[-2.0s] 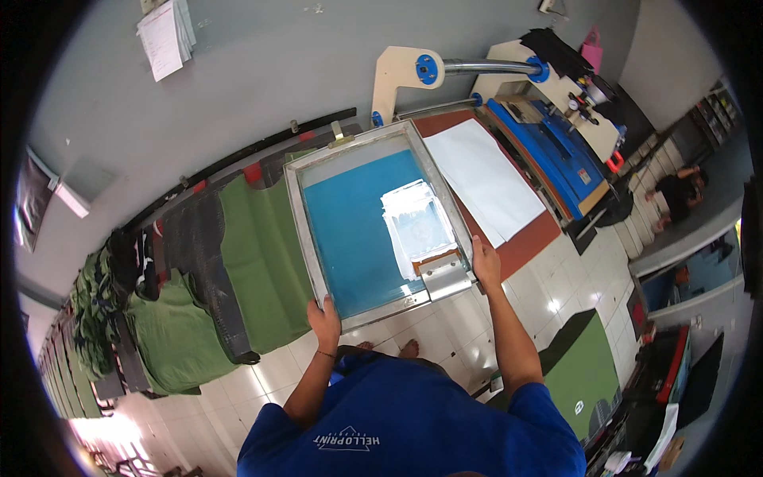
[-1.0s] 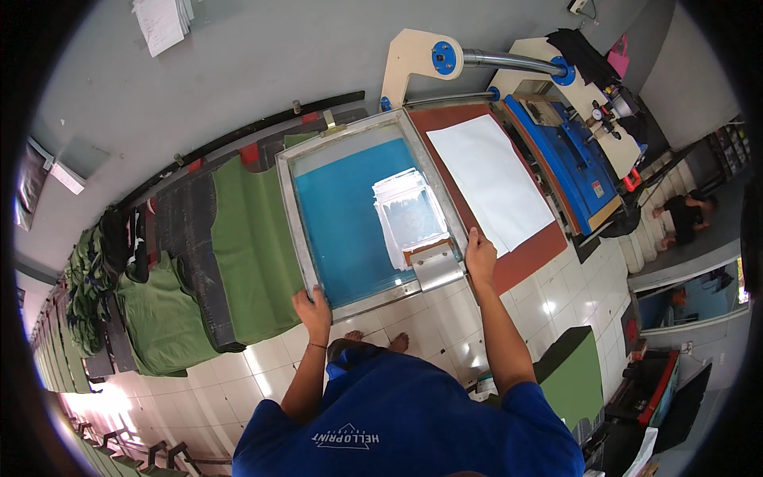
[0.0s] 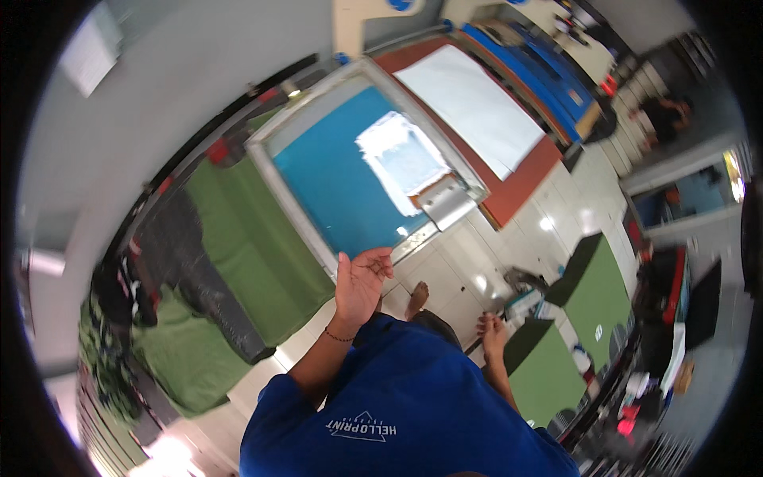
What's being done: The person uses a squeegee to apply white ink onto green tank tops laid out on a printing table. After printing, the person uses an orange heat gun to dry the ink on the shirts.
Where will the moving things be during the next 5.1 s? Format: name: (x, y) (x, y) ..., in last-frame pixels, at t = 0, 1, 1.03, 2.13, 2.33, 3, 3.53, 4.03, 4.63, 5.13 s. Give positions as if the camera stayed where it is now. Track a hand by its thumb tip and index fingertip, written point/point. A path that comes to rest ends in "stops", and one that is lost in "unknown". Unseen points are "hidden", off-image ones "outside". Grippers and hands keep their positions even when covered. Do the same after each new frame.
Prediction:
left hand: (342, 254)/(385, 253) (388, 285)/(381, 281) (389, 287)/(382, 282) (384, 404)/(386, 402) (358, 423)/(361, 419) (242, 467)/(246, 463) outside outside outside outside
right hand: (489, 313)/(483, 314) (455, 390)/(451, 387) (457, 394)/(452, 389) (279, 390)/(278, 383) (254, 406)/(256, 401) (207, 444)/(210, 440) (185, 473)/(187, 470) outside outside outside

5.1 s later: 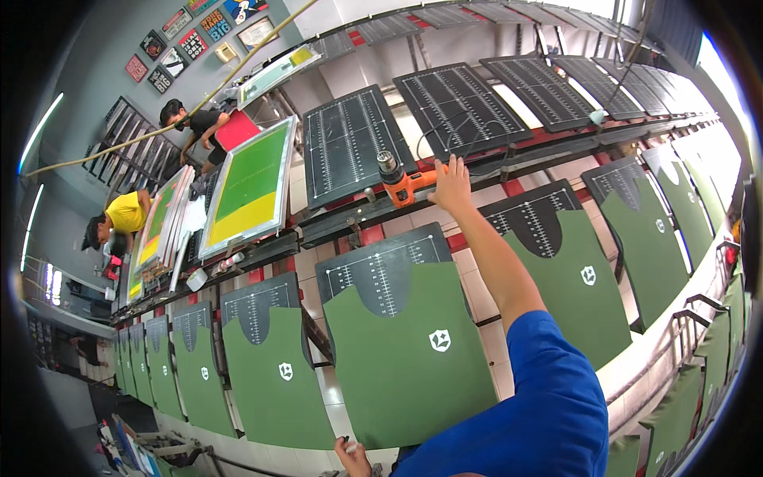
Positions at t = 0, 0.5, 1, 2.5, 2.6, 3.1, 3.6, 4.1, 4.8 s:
orange corded heat gun: (399, 187) (398, 179) hidden hidden outside hidden hidden outside outside
left hand: (359, 442)/(347, 436) (352, 448)/(346, 445) (378, 373)/(384, 368) outside outside (572, 450)/(560, 457) (598, 431)/(592, 438) (495, 435)/(480, 442) (455, 430)/(444, 432)
right hand: (433, 195)/(440, 163) (442, 177)/(442, 162) (645, 344)/(716, 242) outside outside unknown

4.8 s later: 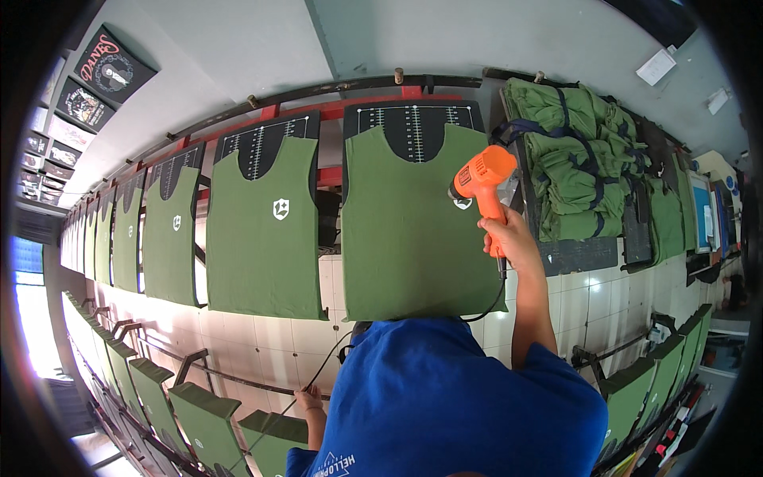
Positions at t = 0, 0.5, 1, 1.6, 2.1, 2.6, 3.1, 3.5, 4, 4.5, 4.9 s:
orange corded heat gun: (484, 180) (482, 177) (480, 179) (482, 188) (489, 192) (491, 187) (478, 175) (485, 185) (282, 227) (249, 188) (243, 191)
left hand: (292, 388)/(304, 383) (298, 380)/(311, 377) (304, 382)/(318, 380) (303, 378)/(316, 376) (303, 378)/(317, 376) (301, 375)/(316, 374) (299, 376)/(313, 374) (291, 376)/(305, 376) (258, 356)/(271, 356) (232, 364)/(245, 365) (223, 340)/(236, 342)
right hand: (480, 222)/(480, 214) (478, 219)/(478, 212) (477, 223)/(477, 215) (479, 232)/(479, 223) (488, 238)/(488, 228) (488, 230)/(488, 222) (473, 216)/(476, 209) (482, 227)/(485, 218) (291, 268)/(300, 257) (245, 226)/(257, 217) (239, 228)/(253, 219)

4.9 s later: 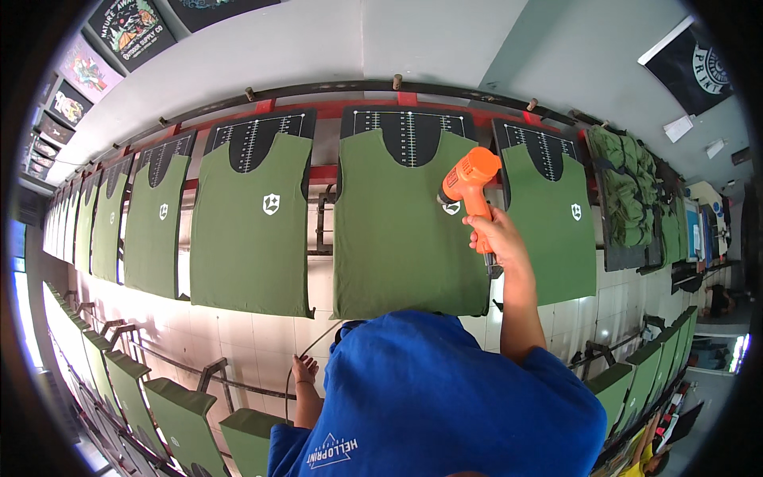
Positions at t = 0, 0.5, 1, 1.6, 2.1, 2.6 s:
orange corded heat gun: (471, 180) (473, 183) (474, 187) (477, 195) (482, 198) (469, 189)
left hand: (292, 353)/(306, 353) (298, 338)/(312, 341) (299, 353)/(314, 356) (298, 347)/(313, 349) (303, 354)/(318, 356) (306, 371)/(322, 373)
right hand: (469, 219)/(469, 211) (471, 219)/(471, 211) (473, 225)/(473, 218) (479, 233)/(477, 224) (480, 239)/(479, 229) (471, 231)/(469, 219)

